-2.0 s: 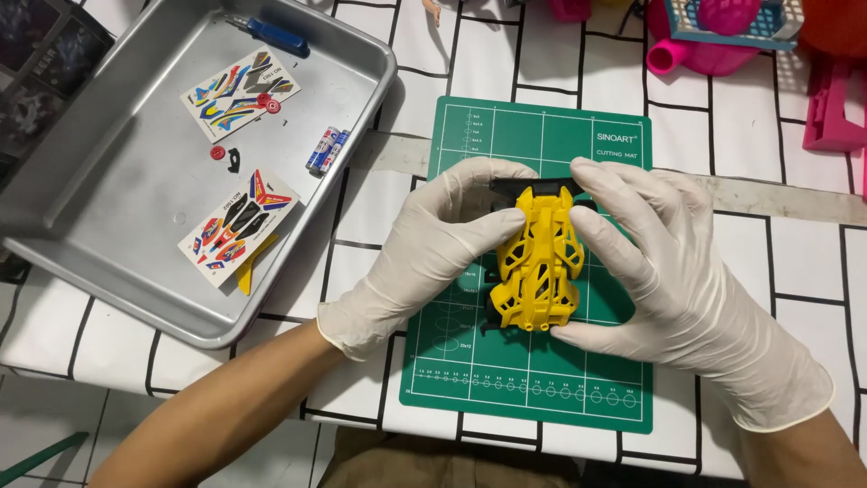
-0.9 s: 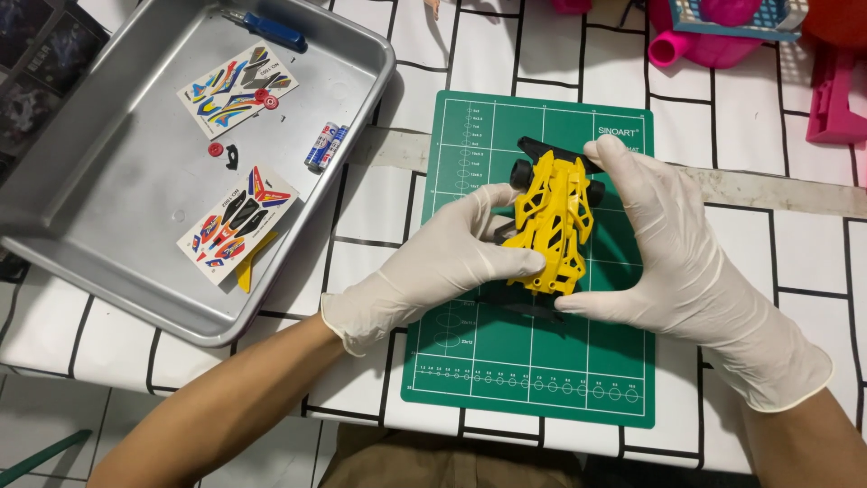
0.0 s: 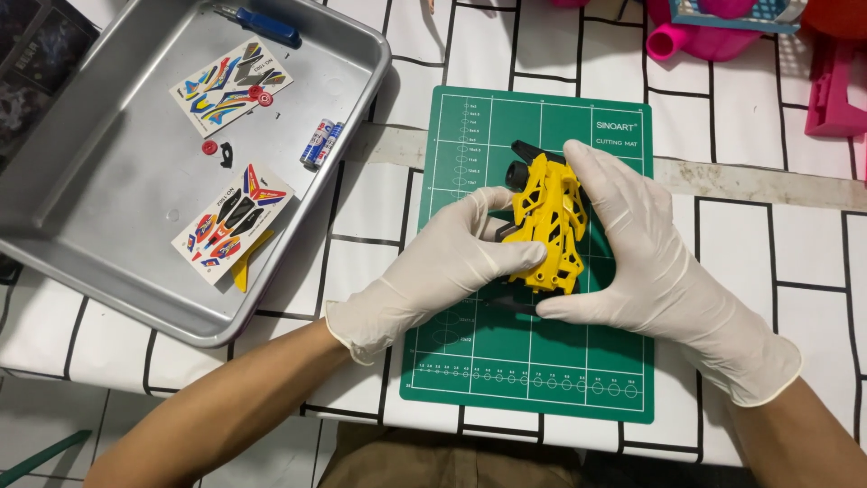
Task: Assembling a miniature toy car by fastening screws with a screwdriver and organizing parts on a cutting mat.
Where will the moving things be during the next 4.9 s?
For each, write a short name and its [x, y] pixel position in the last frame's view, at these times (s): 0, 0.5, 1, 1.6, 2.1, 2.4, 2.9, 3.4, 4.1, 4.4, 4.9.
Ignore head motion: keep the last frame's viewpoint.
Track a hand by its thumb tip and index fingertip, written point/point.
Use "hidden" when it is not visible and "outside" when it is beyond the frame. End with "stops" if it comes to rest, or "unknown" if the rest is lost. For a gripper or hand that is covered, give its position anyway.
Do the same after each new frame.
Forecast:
yellow and black toy car: [547, 225] [553, 226] [560, 228] [557, 232] [556, 232] [557, 232] [556, 232] [558, 232] [554, 237] [554, 241] [554, 244]
left hand: [542, 252]/[534, 208] [547, 259]/[541, 209] [540, 278]/[541, 224] [531, 292]/[550, 212] [534, 301]/[554, 216] [534, 297]/[553, 217] [531, 295]/[554, 217] [532, 251]/[542, 198] [245, 163]/[228, 140] [231, 168]/[241, 157] [240, 153]/[236, 151]
right hand: [540, 311]/[571, 154] [536, 300]/[571, 149] [550, 299]/[573, 152] [552, 308]/[565, 159] [552, 304]/[557, 162] [548, 298]/[559, 161] [545, 301]/[559, 160] [547, 301]/[559, 162] [552, 302]/[562, 161] [546, 310]/[556, 167] [544, 312]/[553, 168]

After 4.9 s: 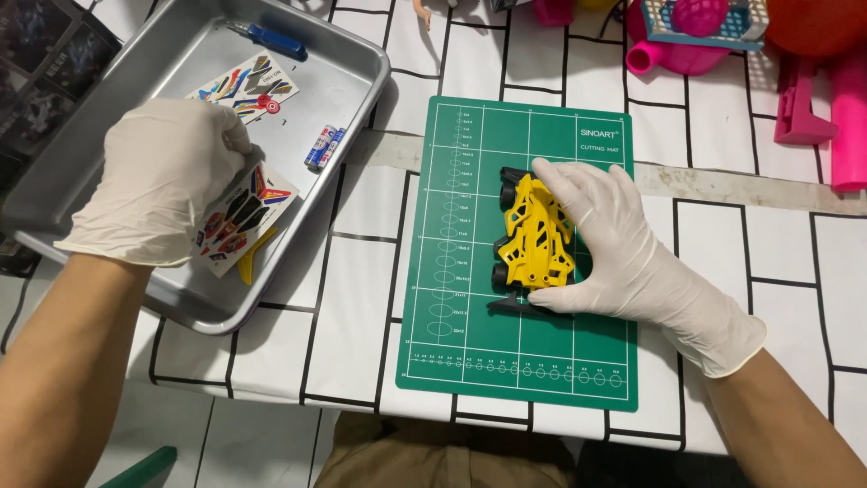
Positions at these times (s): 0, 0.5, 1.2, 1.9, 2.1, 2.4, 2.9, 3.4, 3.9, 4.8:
yellow and black toy car: [538, 236] [535, 233] [542, 231] [542, 231] [542, 231] [539, 230] [538, 222] [539, 216] stops
left hand: [247, 155]/[244, 154] [414, 210]/[434, 182] [540, 231]/[563, 177] [555, 266]/[581, 207] [547, 266]/[584, 219] [517, 259]/[559, 201] [512, 277]/[556, 226] [515, 269]/[558, 216] stops
right hand: [530, 301]/[536, 167] [530, 307]/[538, 165] [563, 233]/[553, 220] [560, 258]/[552, 264] [555, 262]/[556, 267] [552, 273]/[542, 277] [548, 259]/[532, 270] [542, 253]/[532, 266] [530, 267]/[533, 271] [542, 269]/[547, 279]

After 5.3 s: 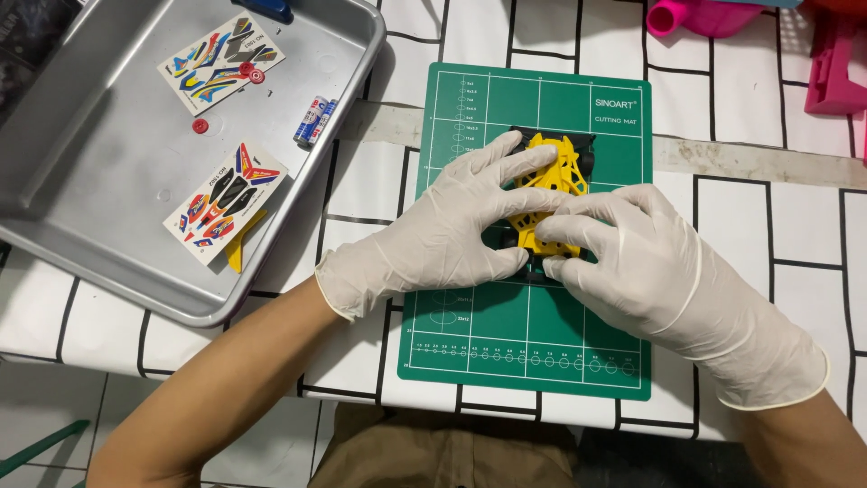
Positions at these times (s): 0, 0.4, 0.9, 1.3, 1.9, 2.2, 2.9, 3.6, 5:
left hand: [523, 255]/[570, 203] [528, 270]/[569, 207] [529, 270]/[566, 204] [529, 271]/[568, 201] [525, 268]/[572, 197] [528, 267]/[568, 199] [531, 265]/[569, 202] [532, 274]/[574, 204] [534, 274]/[573, 197]
right hand: [544, 250]/[565, 270] [545, 257]/[561, 262] [547, 248]/[570, 266] [548, 248]/[589, 269] [549, 248]/[587, 273] [550, 249]/[587, 272] [549, 252]/[583, 273] [563, 251]/[565, 254] [566, 244]/[570, 228]

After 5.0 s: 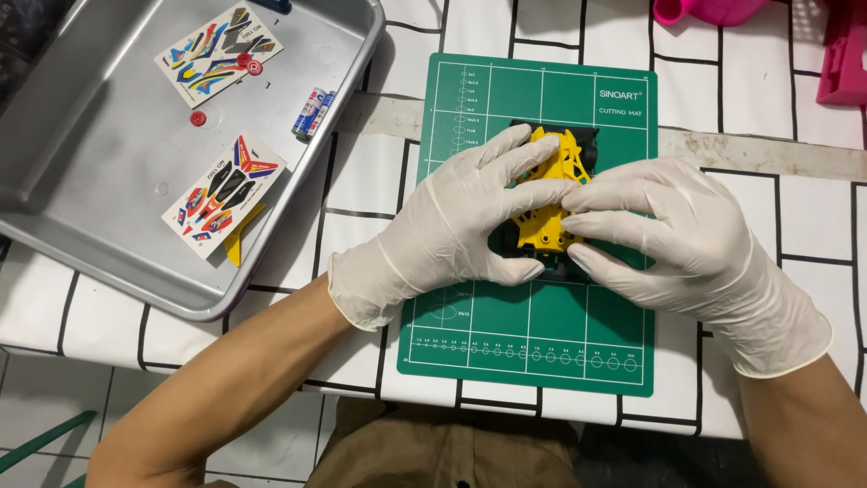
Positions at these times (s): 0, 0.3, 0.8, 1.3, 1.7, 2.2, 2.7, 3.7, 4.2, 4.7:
red, black and blue sticker sheet: [222, 197] [222, 197] [220, 179] [218, 161] [181, 173] [182, 185] stops
yellow plastic spoiler: [238, 237] [238, 237] [238, 237] [238, 237] [238, 237] [233, 240] [272, 211] [589, 191] [582, 213] [571, 218]
left hand: [534, 268]/[574, 189] [551, 237]/[556, 150] [303, 135]/[319, 117] [230, 185]/[239, 144] [166, 201]/[216, 186] [228, 239]/[239, 227] [264, 188]/[260, 176] [560, 201]/[571, 191] [560, 215]/[572, 205] [557, 222]/[566, 204]
right hand: [566, 237]/[571, 220] [575, 229]/[568, 196] [594, 215]/[601, 183] [596, 213]/[588, 191] [592, 223]/[578, 195] [588, 221]/[577, 195] [603, 195]/[590, 191] [590, 210]/[598, 199] [575, 240]/[581, 208] [577, 272]/[577, 222]

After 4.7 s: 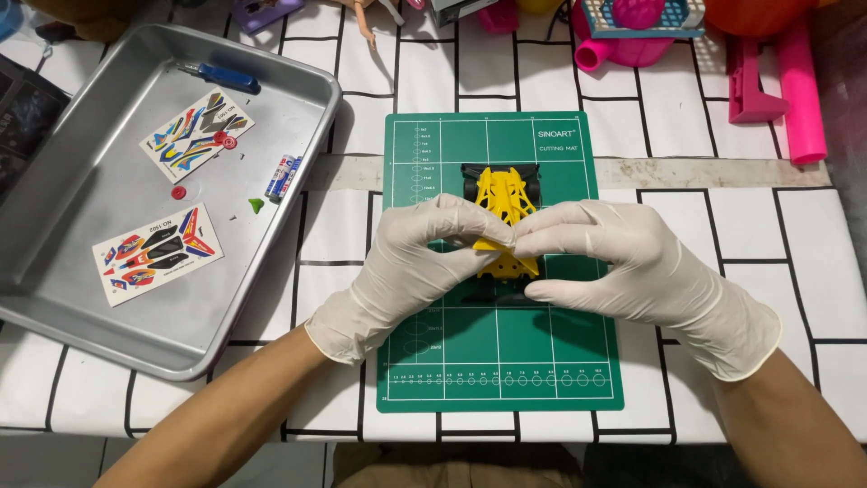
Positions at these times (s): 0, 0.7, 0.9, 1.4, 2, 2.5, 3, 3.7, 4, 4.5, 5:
yellow plastic spoiler: [499, 248] [516, 262] [516, 262] [517, 264] [514, 265] stops
left hand: [504, 252]/[506, 235] [498, 255]/[499, 253] [500, 250]/[498, 253] [502, 249]/[497, 250] [505, 243]/[478, 258] [501, 248]/[487, 256] [498, 243]/[482, 255] [492, 245]/[485, 255] [495, 247]/[485, 256] [493, 253]/[484, 256] [494, 259]/[491, 254]
right hand: [528, 295]/[518, 250] [523, 261]/[527, 258] [525, 264]/[529, 262] [523, 265]/[536, 264] [525, 263]/[528, 264] [524, 261]/[525, 259] [521, 254]/[527, 259] [516, 260]/[515, 257] stops

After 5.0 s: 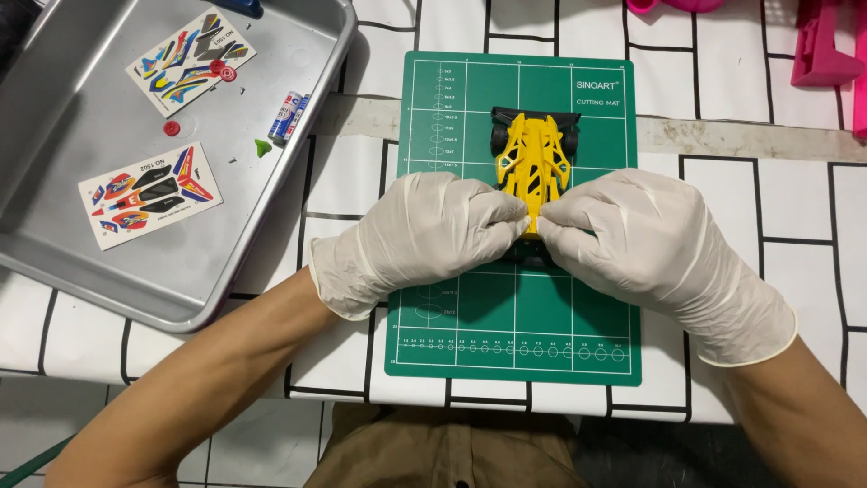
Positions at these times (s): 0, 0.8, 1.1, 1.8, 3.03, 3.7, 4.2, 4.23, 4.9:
yellow plastic spoiler: [532, 228] [531, 225] [531, 225] [531, 225] [531, 225] [522, 220] stops
small red roller wheel: [218, 68] [218, 68] [218, 68] hidden [499, 261] hidden hidden hidden hidden
left hand: [518, 224]/[515, 218] [435, 133]/[469, 89] unknown
right hand: [542, 223]/[544, 222] [574, 198]/[581, 168] [572, 211]/[606, 121] [572, 196]/[592, 127] [504, 248]/[499, 232] [490, 242]/[456, 231] [492, 236]/[450, 227] [492, 235]/[451, 226] [495, 230]/[450, 226]

